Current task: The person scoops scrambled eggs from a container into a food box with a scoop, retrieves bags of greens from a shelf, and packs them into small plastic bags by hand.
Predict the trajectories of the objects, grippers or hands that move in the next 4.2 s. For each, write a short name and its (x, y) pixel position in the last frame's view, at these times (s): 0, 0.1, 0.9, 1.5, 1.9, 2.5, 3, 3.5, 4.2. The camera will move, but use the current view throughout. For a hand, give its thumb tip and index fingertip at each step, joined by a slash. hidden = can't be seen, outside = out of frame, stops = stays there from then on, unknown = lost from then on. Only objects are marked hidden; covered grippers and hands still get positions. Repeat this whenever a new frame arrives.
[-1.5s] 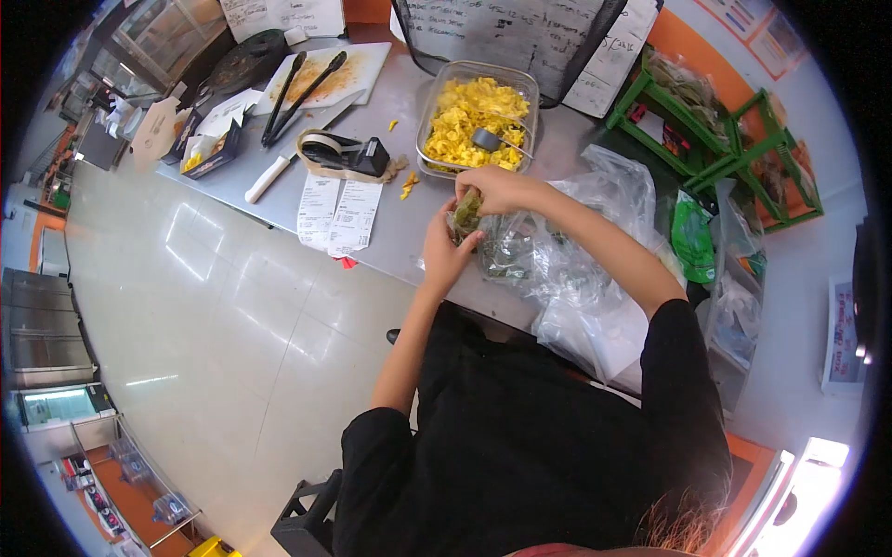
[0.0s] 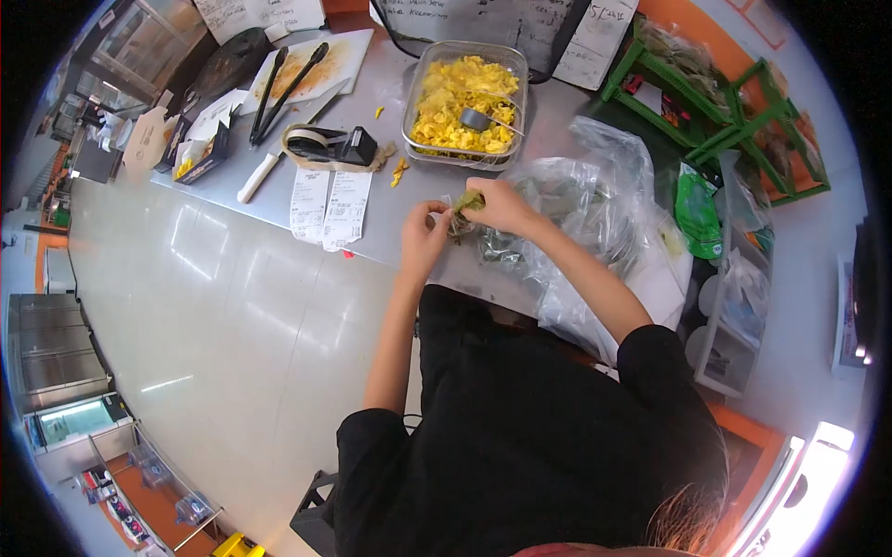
bunch of leafy greens: (467, 207) (463, 211) (444, 234) (456, 217) (454, 216) (452, 225) (443, 210) (444, 187) (431, 199)
small clear plastic bag: (456, 226) (451, 227) (439, 237) (453, 233) (455, 229) (451, 237) (443, 223) (446, 205) (441, 217)
left hand: (446, 214)/(443, 210) (442, 216)/(438, 213) (432, 234)/(431, 228) (445, 223)/(443, 221) (443, 224)/(438, 222) (439, 235)/(434, 229) (437, 222)/(423, 211) (442, 208)/(422, 191) (442, 206)/(425, 187)
right hand: (466, 212)/(469, 200) (464, 217)/(460, 207) (452, 226)/(454, 222) (462, 215)/(466, 213) (459, 227)/(457, 206) (453, 225)/(453, 219) (446, 208)/(457, 203) (445, 190)/(452, 180) (450, 202)/(446, 194)

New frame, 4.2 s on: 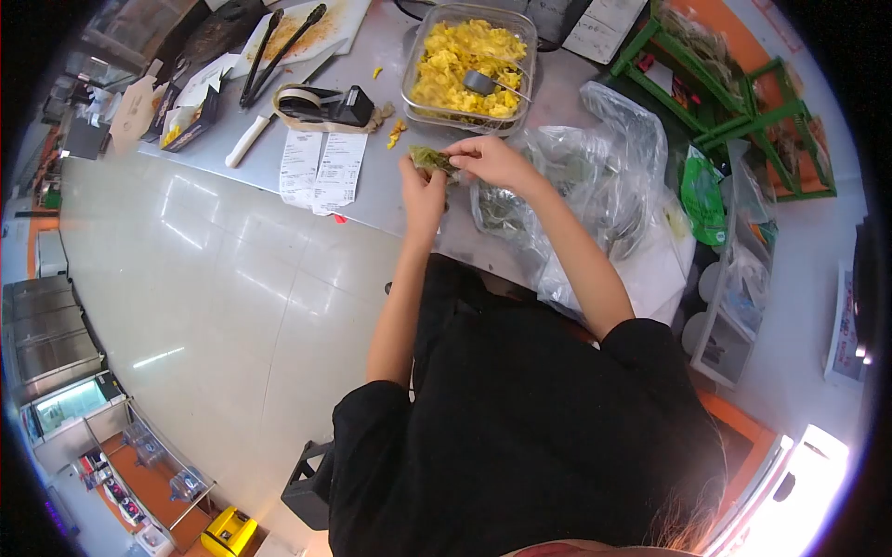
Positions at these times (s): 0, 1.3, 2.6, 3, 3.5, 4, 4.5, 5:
bunch of leafy greens: (431, 162) (442, 167) (448, 182) (462, 194) (474, 192) (475, 190) (460, 175) (450, 181)
small clear plastic bag: (440, 181) (439, 185) (433, 214) (452, 201) (466, 194) (473, 199) (459, 182) (450, 183)
left hand: (442, 169)/(425, 149) (437, 166)/(436, 168) (429, 184)/(428, 189) (444, 186)/(440, 187) (452, 187)/(452, 182) (465, 196)/(464, 194) (471, 186)/(436, 150) (471, 202)/(431, 161)
right hand: (450, 165)/(446, 156) (443, 170)/(446, 162) (465, 188)/(457, 183) (467, 190)/(449, 189) (479, 182)/(464, 172) (485, 183)/(481, 178) (473, 152)/(466, 147) (463, 160)/(452, 155)

